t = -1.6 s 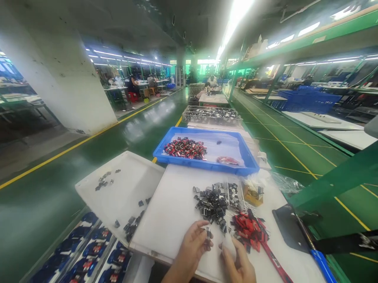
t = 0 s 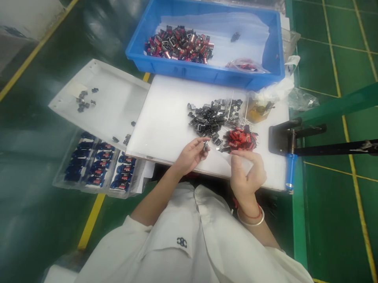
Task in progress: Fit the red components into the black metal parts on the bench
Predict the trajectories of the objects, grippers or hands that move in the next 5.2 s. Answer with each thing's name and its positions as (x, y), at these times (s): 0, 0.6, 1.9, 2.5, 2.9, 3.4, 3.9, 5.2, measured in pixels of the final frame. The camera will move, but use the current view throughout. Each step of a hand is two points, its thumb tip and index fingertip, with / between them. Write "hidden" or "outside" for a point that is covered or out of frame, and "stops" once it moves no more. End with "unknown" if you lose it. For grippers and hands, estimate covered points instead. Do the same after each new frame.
small white squeeze bottle: (244, 164) (243, 164) (244, 164) (245, 164) (259, 167) (250, 166) (245, 164) (248, 166)
left hand: (206, 143)/(209, 141) (206, 143)/(209, 141) (206, 143)/(209, 142) (206, 143)/(209, 142) (207, 144)/(209, 140) (214, 154)/(211, 139) stops
right hand: (233, 157)/(233, 153) (232, 156)/(232, 153) (234, 157)/(234, 153) (234, 157)/(234, 153) (250, 157)/(246, 155) (240, 159)/(240, 155) (235, 157)/(236, 153) (237, 158)/(238, 155)

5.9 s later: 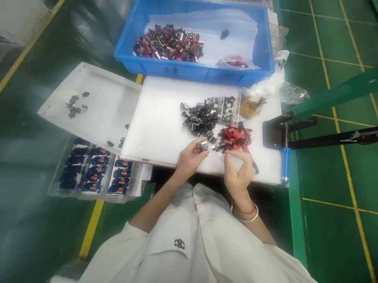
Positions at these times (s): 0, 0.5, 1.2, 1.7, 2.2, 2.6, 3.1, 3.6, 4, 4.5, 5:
black metal part: (204, 146) (205, 146) (205, 146) (202, 145) (196, 140) (195, 142) (195, 143) (203, 148) (211, 153) (214, 152) (217, 152)
small white squeeze bottle: (236, 163) (242, 164) (248, 163) (273, 151) (271, 155) hidden hidden hidden hidden hidden hidden
left hand: (209, 153)/(207, 139) (208, 153)/(206, 139) (208, 153)/(205, 139) (209, 150)/(200, 139) (202, 145)/(194, 134) (201, 146)/(194, 136) (200, 148)/(195, 136) (210, 153)/(203, 142) (217, 159)/(210, 145) (221, 159)/(213, 145) (225, 159)/(215, 144)
right hand: (227, 156)/(226, 153) (232, 157)/(231, 154) (241, 155)/(239, 153) (264, 147)/(266, 147) (263, 154)/(275, 150) (224, 151)/(222, 150) (213, 144)/(213, 145) (224, 145)/(222, 145) (222, 151)/(222, 149) (220, 153)/(219, 148) (223, 153)/(221, 149)

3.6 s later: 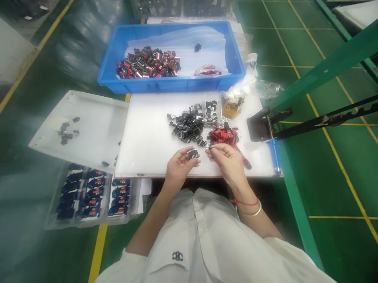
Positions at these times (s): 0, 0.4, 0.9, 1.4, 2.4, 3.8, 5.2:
black metal part: (193, 155) (200, 158) (203, 157) (206, 156) (208, 154) (221, 151) (201, 159)
left hand: (199, 158)/(193, 148) (205, 163)/(199, 151) (209, 163)/(201, 151) (213, 162)/(203, 149) (215, 159)/(204, 148) (229, 156)/(215, 149) (200, 156)/(203, 152)
right hand: (211, 149)/(210, 149) (210, 154)/(209, 152) (209, 157)/(207, 153) (212, 156)/(209, 153) (211, 163)/(210, 150) (216, 154)/(222, 147) (205, 162)/(199, 150)

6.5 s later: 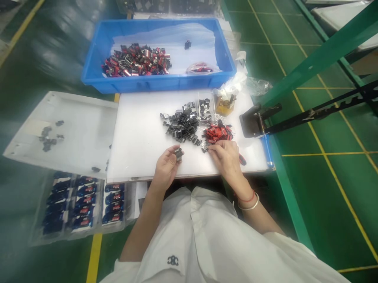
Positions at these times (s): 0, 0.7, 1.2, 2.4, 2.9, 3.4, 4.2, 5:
black metal part: (178, 153) (177, 153) (180, 154) (197, 159) (195, 160) (195, 160) (197, 161) (200, 163)
red plastic component: (209, 147) (205, 152) (197, 156) (200, 154) (196, 156) (195, 157) (197, 158) (199, 160)
left hand: (178, 153)/(178, 147) (176, 152)/(177, 147) (178, 153)/(178, 149) (195, 156)/(195, 155) (193, 155)/(194, 157) (189, 152)/(193, 155) (193, 163)/(194, 155) (196, 164)/(197, 156)
right hand: (211, 148)/(208, 149) (206, 150)/(204, 149) (196, 163)/(196, 153) (199, 159)/(199, 153) (199, 159)/(195, 156) (197, 163)/(191, 155) (199, 164)/(195, 157) (203, 165)/(201, 160)

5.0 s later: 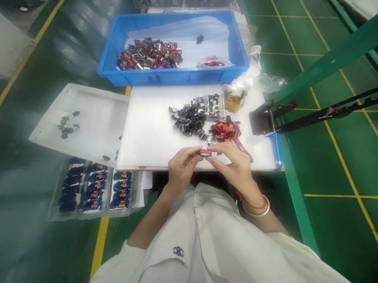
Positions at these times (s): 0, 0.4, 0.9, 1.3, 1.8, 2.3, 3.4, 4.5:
black metal part: (205, 154) (207, 155) (211, 158) (210, 160) (207, 158) (189, 145) (191, 140) (190, 139)
thin metal applicator rod: hidden hidden hidden hidden hidden (243, 98) (203, 133) (238, 113)
left hand: (202, 156)/(203, 148) (202, 158)/(205, 148) (207, 161)/(213, 150) (207, 162)/(215, 156) (205, 161)/(208, 156) (190, 144)/(187, 145) (190, 139)/(188, 144) (191, 138)/(188, 143)
right hand: (208, 156)/(206, 152) (210, 156)/(206, 151) (215, 158)/(210, 154) (214, 158)/(209, 154) (210, 157)/(208, 154) (241, 104)/(244, 96) (211, 134)/(208, 131) (245, 115)/(245, 109)

